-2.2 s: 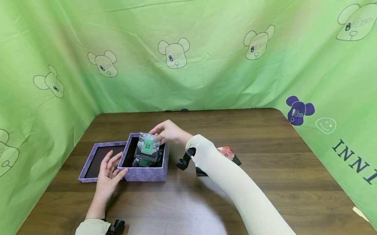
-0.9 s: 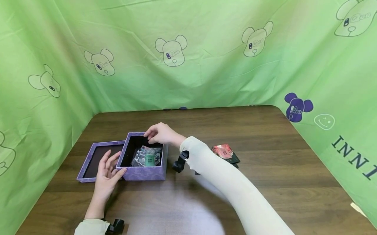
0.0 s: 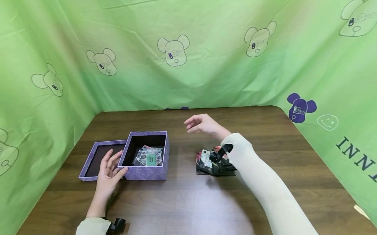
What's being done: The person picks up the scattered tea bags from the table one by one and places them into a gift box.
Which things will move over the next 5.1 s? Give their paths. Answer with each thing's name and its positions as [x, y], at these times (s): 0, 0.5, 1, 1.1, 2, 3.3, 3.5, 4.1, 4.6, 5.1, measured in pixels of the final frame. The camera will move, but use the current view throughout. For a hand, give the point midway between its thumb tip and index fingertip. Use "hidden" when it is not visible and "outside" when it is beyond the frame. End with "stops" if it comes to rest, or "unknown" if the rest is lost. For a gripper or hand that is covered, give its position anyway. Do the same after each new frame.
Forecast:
tea bag with coral red label: [227, 154] [227, 154] [227, 154] [227, 154] [228, 153] [225, 152] [223, 149] [212, 139] [198, 136] [179, 133]
right hand: [197, 128] [221, 133] [233, 142] [234, 144] [236, 150] [239, 142] [237, 139] [227, 131] [213, 126] [194, 124]

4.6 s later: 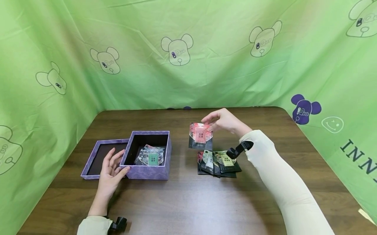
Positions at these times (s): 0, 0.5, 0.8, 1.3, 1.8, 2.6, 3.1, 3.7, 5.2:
tea bag with coral red label: [201, 136] [181, 133] [168, 134] [151, 139] [147, 150] [153, 158] stops
right hand: [216, 127] [196, 124] [185, 124] [168, 130] [161, 141] [161, 141] [173, 134] [207, 132] [236, 157]

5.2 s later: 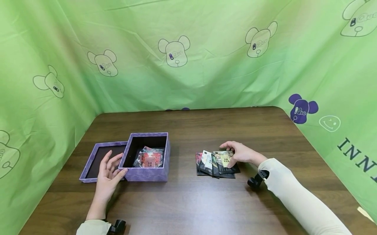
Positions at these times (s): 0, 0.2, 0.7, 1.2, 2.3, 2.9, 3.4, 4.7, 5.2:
tea bag with yellow label: [226, 162] [227, 161] [228, 164] [229, 161] [208, 143] [185, 137] [163, 141] [142, 161] [142, 161]
right hand: [234, 158] [236, 157] [241, 156] [242, 153] [221, 135] [198, 128] [176, 131] [158, 143] [165, 139]

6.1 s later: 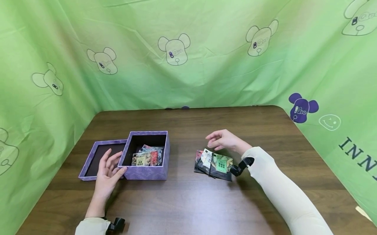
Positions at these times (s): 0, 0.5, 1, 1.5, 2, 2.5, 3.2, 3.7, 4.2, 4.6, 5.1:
tea bag with light green label: [221, 166] [221, 166] [222, 167] [225, 167] [226, 164] [224, 160] [203, 143] [180, 133] [153, 139] [145, 151] [145, 158]
right hand: [217, 142] [229, 152] [230, 161] [236, 159] [237, 155] [235, 150] [215, 133] [192, 125] [167, 130] [158, 141] [157, 144]

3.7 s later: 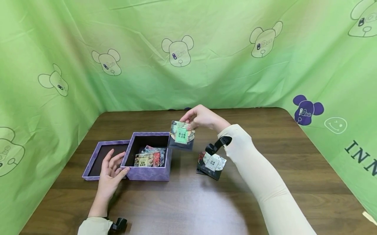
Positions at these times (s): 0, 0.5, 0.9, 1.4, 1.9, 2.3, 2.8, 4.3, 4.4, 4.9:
tea bag with light green label: [182, 134] [156, 140] [147, 152] [147, 160] stops
right hand: [195, 127] [170, 131] [161, 142] [159, 145] [166, 141] [191, 138] [217, 145] [228, 155] [228, 155] [227, 151]

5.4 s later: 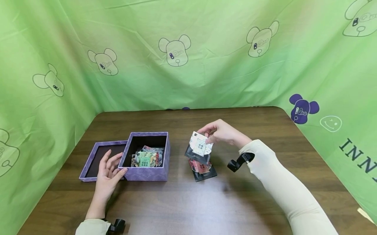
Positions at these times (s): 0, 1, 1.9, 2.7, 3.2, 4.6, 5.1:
tea bag with white label: [199, 148] [148, 145] [148, 158] stops
right hand: [213, 138] [162, 137] [156, 144] [172, 138] [198, 146] [216, 161] [219, 155]

